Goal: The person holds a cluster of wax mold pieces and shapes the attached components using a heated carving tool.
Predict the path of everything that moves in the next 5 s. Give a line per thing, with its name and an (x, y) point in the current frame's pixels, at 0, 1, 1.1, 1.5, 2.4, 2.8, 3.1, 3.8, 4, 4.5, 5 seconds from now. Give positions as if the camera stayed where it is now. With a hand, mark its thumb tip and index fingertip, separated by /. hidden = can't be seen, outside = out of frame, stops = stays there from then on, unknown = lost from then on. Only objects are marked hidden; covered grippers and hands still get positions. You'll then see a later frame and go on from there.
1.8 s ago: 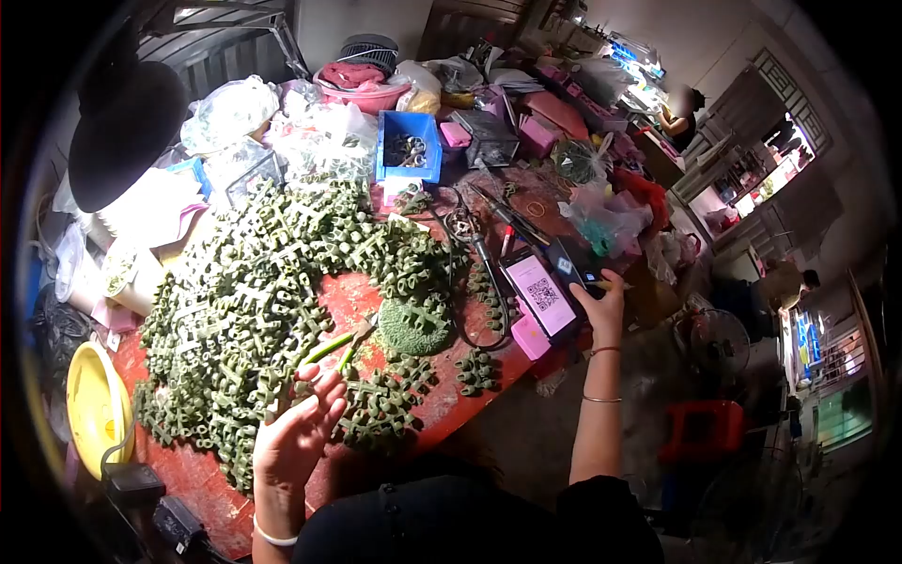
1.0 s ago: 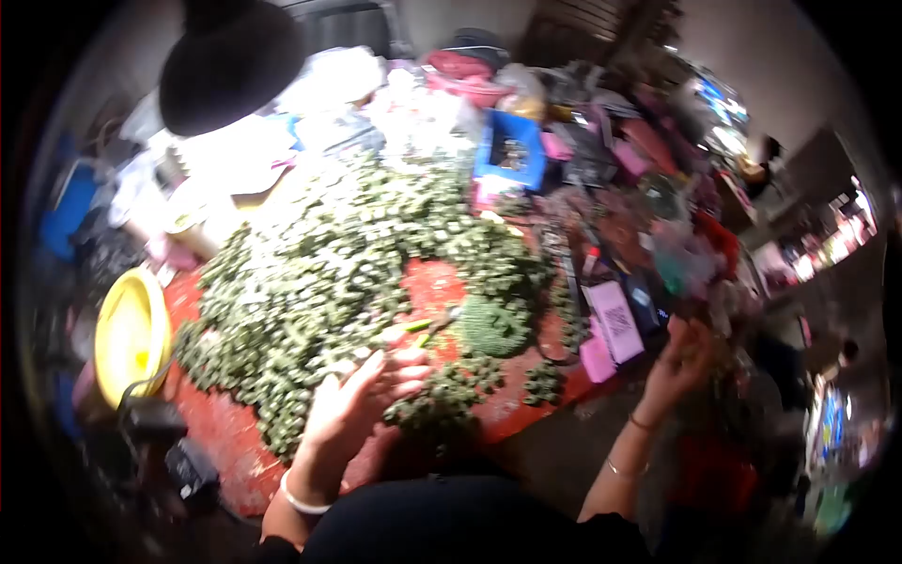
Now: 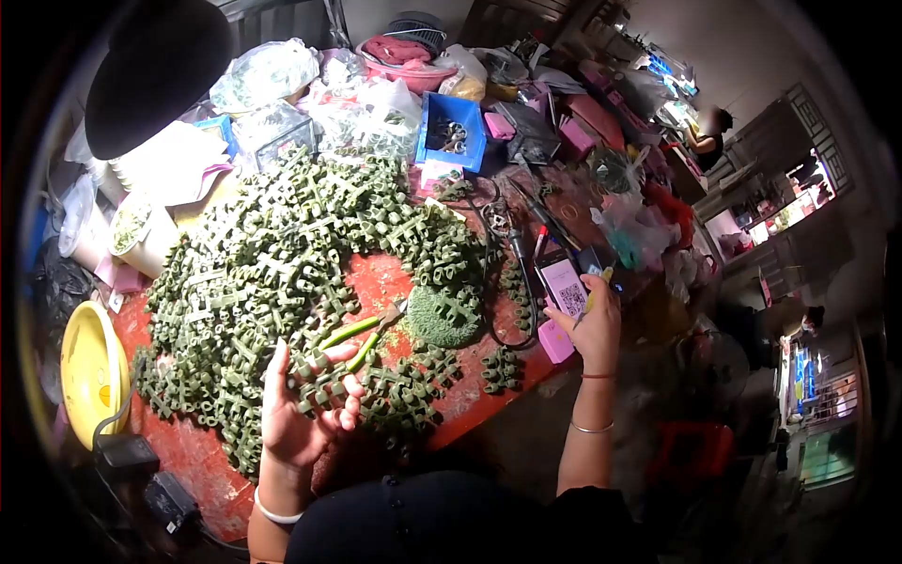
yellow-handled carving tool: (595, 293) (593, 284) (592, 284) (592, 285) (531, 340) (435, 386) (437, 395) (420, 411) (424, 402) (428, 414) (440, 417)
green wax mold cluster: (318, 382) (325, 381) (325, 381) (327, 382) (334, 387) (340, 396) (341, 401) (352, 409) (348, 405) stops
left hand: (272, 345)/(346, 349) (279, 343)/(348, 350) (279, 343)/(348, 350) (284, 342)/(353, 349) (288, 347)/(368, 350) (292, 346)/(372, 351) (292, 347)/(379, 357) (305, 352)/(386, 358) (299, 348)/(385, 355) (301, 347)/(370, 362) (312, 352)/(380, 380)
right hand: (554, 309)/(587, 279) (552, 313)/(587, 271) (551, 312)/(585, 271) (554, 310)/(583, 269) (542, 334)/(506, 311) (400, 383)/(396, 358) (405, 391)/(396, 365) (387, 408)/(375, 383) (388, 402)/(381, 374) (389, 412)/(375, 393) (399, 422)/(382, 407)

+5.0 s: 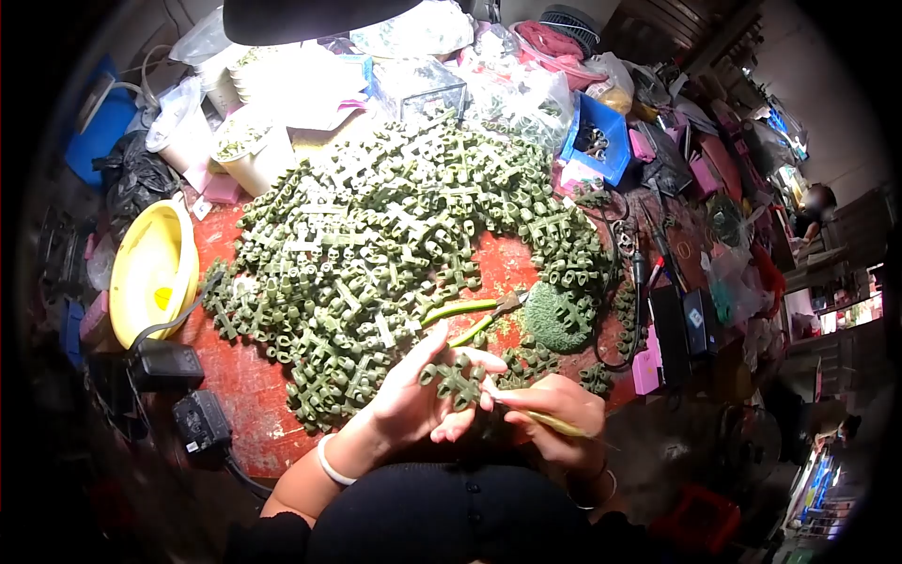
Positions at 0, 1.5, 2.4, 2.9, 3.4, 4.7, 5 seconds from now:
yellow-handled carving tool: (552, 422) (544, 421) (551, 430) (574, 400) (528, 370) (558, 420) (563, 417)
green wax mold cluster: (455, 381) (451, 383) (454, 385) (458, 390) (477, 391) (489, 392) (486, 388)
left hand: (435, 321)/(498, 368) (435, 324)/(492, 372) (440, 326)/(496, 378) (444, 328)/(500, 393) (451, 340)/(505, 400) (487, 373)/(503, 353) (463, 350)/(500, 344)
right hand: (507, 416)/(500, 397) (496, 420)/(499, 394) (506, 411)/(512, 389) (529, 396)/(528, 375) (497, 373)/(496, 351) (508, 402)/(522, 378) (514, 406)/(528, 381)

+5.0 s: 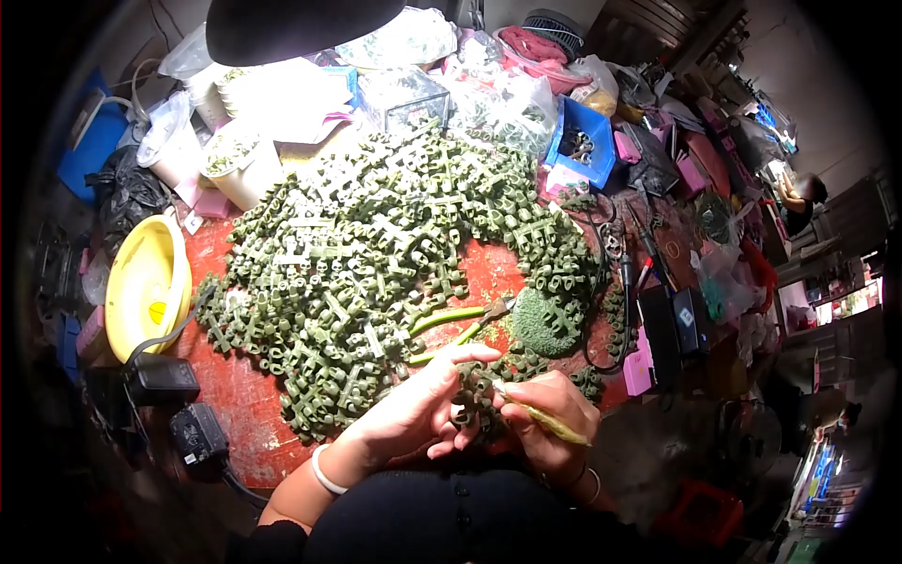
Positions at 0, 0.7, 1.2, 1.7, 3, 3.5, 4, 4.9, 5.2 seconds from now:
yellow-handled carving tool: (550, 422) (547, 423) (547, 425) (551, 426) (548, 401) (546, 412) (558, 401) (517, 438) (517, 439)
green wax mold cluster: (474, 395) (477, 394) (482, 394) (476, 395) (458, 388) stops
left hand: (448, 358)/(487, 351) (483, 402)/(485, 345) (488, 412)/(491, 355) (464, 382)/(487, 347) (483, 389)/(502, 381) (478, 392)/(501, 388) (434, 346)/(485, 385) (438, 347)/(473, 395) (441, 355)/(479, 391)
right hand: (501, 411)/(514, 387) (497, 414)/(509, 388) (501, 400)/(514, 383) (498, 413)/(507, 389) (500, 392)/(507, 374) (495, 394)/(504, 376) (517, 395)/(515, 373) (477, 419)/(471, 401) (480, 422)/(469, 405)

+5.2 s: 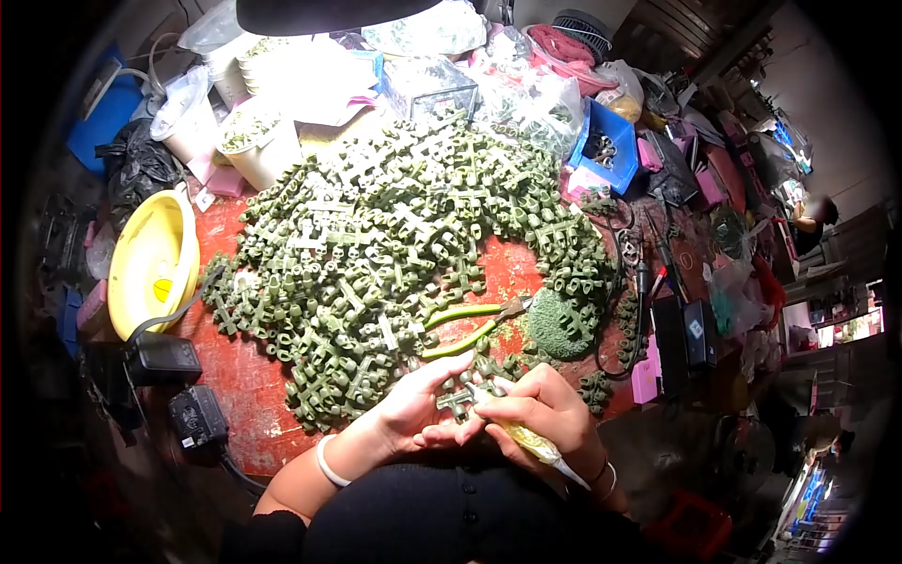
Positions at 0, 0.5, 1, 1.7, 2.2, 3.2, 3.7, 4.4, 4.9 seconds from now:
yellow-handled carving tool: (531, 441) (574, 403) (580, 404) (567, 413) (559, 383) (565, 381) (548, 388) (539, 381) (560, 394)
green wax mold cluster: (468, 389) (472, 395) (477, 375) (481, 372) (469, 367) (422, 398) (449, 407) (460, 398) (443, 402)
left hand: (458, 351)/(494, 390) (463, 352)/(497, 389) (458, 346)/(499, 342) (462, 355)/(489, 334) (448, 353)/(461, 346) (438, 342)/(451, 363) (478, 380)/(480, 362) (496, 389)/(503, 356) (470, 361)/(473, 357)
right hand: (495, 423)/(487, 405) (528, 405)/(520, 389) (547, 399)/(542, 381) (530, 394)/(541, 371) (541, 372)/(543, 356) (542, 397)/(549, 376) (538, 397)/(536, 382) (512, 381)/(518, 367) (535, 403)/(542, 388)

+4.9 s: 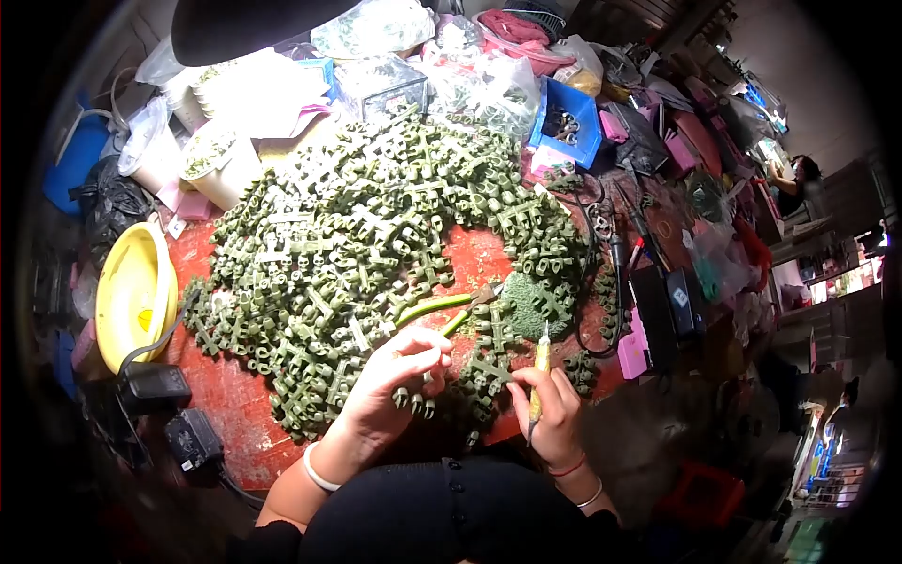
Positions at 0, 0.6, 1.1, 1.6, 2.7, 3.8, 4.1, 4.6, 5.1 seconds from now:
yellow-handled carving tool: (540, 378) (543, 365) (521, 398) (512, 403) (526, 425) (529, 427) (528, 429) (524, 420) (557, 391)
green wax mold cluster: (486, 371) (502, 341) (471, 346) (456, 356) (433, 355) (427, 347) (430, 347) (431, 351) (433, 356)
left hand: (436, 354)/(441, 350) (428, 358)/(436, 343) (451, 368)/(456, 334) (460, 378)/(463, 335) (451, 371)/(450, 340) (445, 365)/(445, 337) (441, 362)/(452, 345) (447, 368)/(450, 350) (454, 369)/(458, 355)
right hand: (516, 389)/(520, 374) (524, 365)/(527, 352) (486, 380)/(471, 371) (476, 388)/(458, 388) (484, 412)/(481, 375) (485, 420)/(477, 386) (489, 410)/(488, 378) (481, 408)/(481, 377) (520, 382)/(521, 372)

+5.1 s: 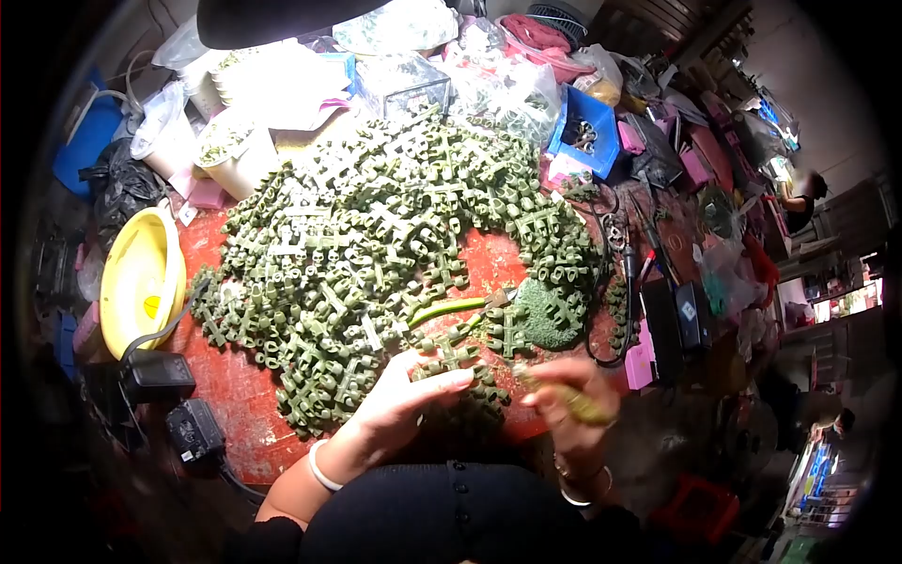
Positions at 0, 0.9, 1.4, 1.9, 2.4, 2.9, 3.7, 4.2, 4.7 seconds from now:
yellow-handled carving tool: (571, 399) (537, 326) (579, 375) (540, 439) (560, 404) (565, 398) (559, 398) (561, 400) (542, 392)
green wax mold cluster: (448, 360) (464, 385) (456, 372) (451, 366) (453, 363) (454, 366) (458, 370) (458, 377) (466, 386)
left hand: (470, 373)/(473, 359) (485, 403)/(487, 391) (476, 392)/(485, 366) (467, 380)/(473, 354) (474, 373)/(480, 352) (475, 378)/(485, 354) (469, 382)/(486, 341) (482, 397)/(491, 354) (484, 402)/(487, 367)
right hand: (535, 389)/(536, 379) (513, 328)/(503, 359) (551, 364)/(542, 359) (497, 422)/(506, 397) (524, 394)/(530, 370) (525, 384)/(533, 356) (512, 389)/(522, 362) (519, 392)/(526, 369) (497, 377)/(497, 359)

